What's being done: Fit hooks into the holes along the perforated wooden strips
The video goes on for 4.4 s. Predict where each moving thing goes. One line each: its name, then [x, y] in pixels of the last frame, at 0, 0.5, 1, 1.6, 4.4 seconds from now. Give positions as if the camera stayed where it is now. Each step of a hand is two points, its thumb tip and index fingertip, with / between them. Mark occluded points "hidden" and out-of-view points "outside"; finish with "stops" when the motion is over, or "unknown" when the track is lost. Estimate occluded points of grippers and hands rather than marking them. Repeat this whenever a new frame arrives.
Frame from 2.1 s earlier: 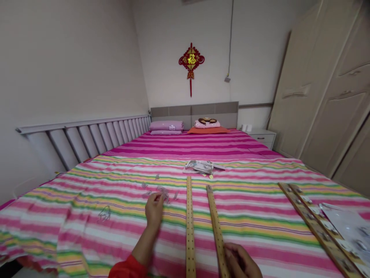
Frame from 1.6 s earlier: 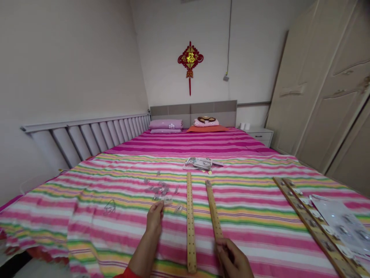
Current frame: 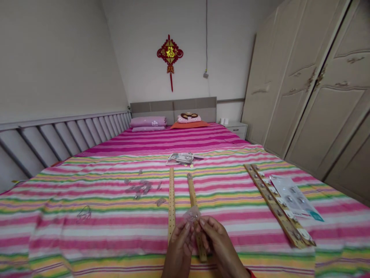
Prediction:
clear adhesive hook: [193, 216] [196, 213] [196, 194] [192, 184] [192, 186]
left hand: [191, 225]/[186, 221] [198, 225]/[194, 220] [189, 199]/[188, 197] [185, 194]/[188, 186] [182, 185]/[184, 176]
right hand: [201, 217]/[198, 228] [200, 216]/[201, 221] [197, 188]/[201, 195] [193, 181]/[197, 183] [195, 187]/[200, 194]

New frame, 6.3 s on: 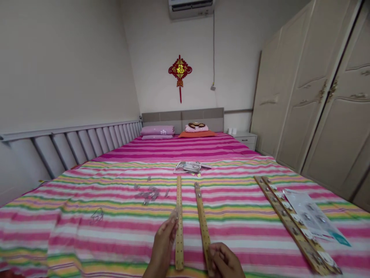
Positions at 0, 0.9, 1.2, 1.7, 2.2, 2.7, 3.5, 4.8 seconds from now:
clear adhesive hook: [177, 212] [212, 251] [214, 250] [211, 243] [215, 260] [209, 240] [201, 207] [201, 207]
left hand: [176, 220]/[174, 217] [208, 256]/[208, 256] [209, 255]/[207, 252] [209, 255]/[208, 255] [209, 256]/[209, 255] [203, 233]/[205, 227] [191, 213]/[198, 205] [193, 210]/[200, 204]
right hand: [211, 246]/[208, 252] [215, 249]/[222, 260] [224, 251]/[225, 257] [217, 256]/[214, 259] [223, 249]/[220, 252] [215, 240]/[216, 247] [205, 206]/[205, 207] unknown

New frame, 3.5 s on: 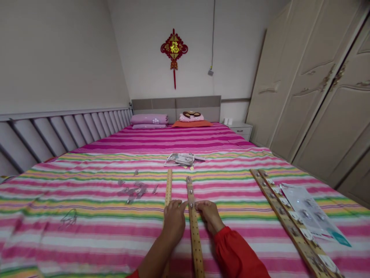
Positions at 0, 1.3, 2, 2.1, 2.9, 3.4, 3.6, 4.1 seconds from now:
clear adhesive hook: hidden hidden hidden hidden [146, 196] [149, 217] [159, 223] [187, 236]
left hand: [180, 212]/[188, 202] [183, 208]/[191, 201] [174, 198]/[178, 192] [159, 194]/[159, 192] [151, 194]/[151, 195] [147, 223]/[145, 223] [154, 234]/[154, 234] [184, 245]/[182, 245]

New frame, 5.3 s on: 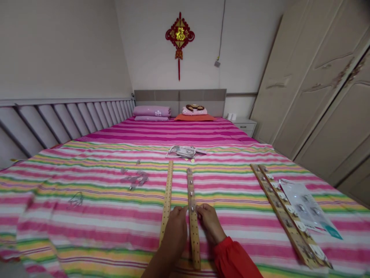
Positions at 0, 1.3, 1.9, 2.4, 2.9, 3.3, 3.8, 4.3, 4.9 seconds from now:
clear adhesive hook: hidden hidden hidden [129, 189] [141, 201] [156, 217] [185, 239] [189, 245] [193, 251]
left hand: [185, 216]/[193, 207] [186, 210]/[194, 208] [183, 209]/[190, 199] [132, 188]/[129, 189] unknown
right hand: [196, 206]/[200, 213] [194, 208]/[200, 213] [198, 210]/[201, 214] [198, 209]/[200, 213] [198, 209]/[201, 213] [201, 210]/[204, 215] [187, 252]/[191, 245] [198, 255]/[198, 258] [204, 256]/[206, 261]

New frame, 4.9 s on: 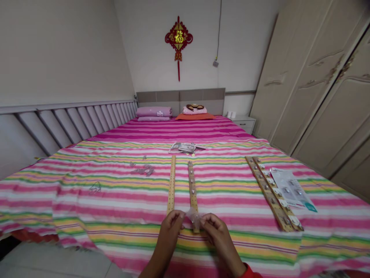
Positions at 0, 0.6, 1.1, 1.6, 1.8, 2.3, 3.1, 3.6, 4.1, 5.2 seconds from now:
clear adhesive hook: [193, 217] [191, 215] [195, 205] stops
clear adhesive hook: hidden hidden hidden hidden hidden hidden hidden hidden [146, 176] [170, 204]
left hand: [187, 213]/[185, 219] [193, 218]/[191, 224] [193, 206]/[191, 207] [192, 205]/[192, 205] [192, 205]/[192, 204] [191, 207]/[194, 199] [191, 206]/[195, 201] [160, 184]/[161, 183] [149, 176]/[149, 177] [168, 214]/[168, 213]
right hand: [201, 218]/[203, 224] [199, 218]/[198, 226] [198, 204]/[200, 210] [199, 203]/[199, 207] [198, 203]/[200, 208] [198, 203]/[201, 209] [197, 209]/[200, 204] [201, 206]/[202, 208] [201, 206]/[201, 209] [203, 207]/[204, 214]

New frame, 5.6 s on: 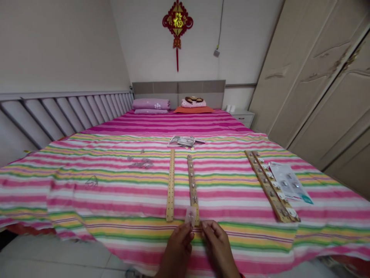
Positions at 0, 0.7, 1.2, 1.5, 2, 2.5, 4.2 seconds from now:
perforated wooden strip: [193, 186] [193, 186] [193, 186] [193, 186] [193, 186] [193, 186] [246, 181]
clear adhesive hook: [190, 216] [197, 221] stops
left hand: [192, 224]/[188, 226] [195, 225]/[195, 228] [192, 213]/[194, 220] [197, 205]/[197, 216] [197, 206]/[197, 215] unknown
right hand: [203, 224]/[202, 230] [200, 220]/[202, 229] [199, 216]/[204, 224] [200, 217]/[204, 224] [199, 215]/[204, 228] [197, 218]/[201, 229] [260, 212]/[252, 217]

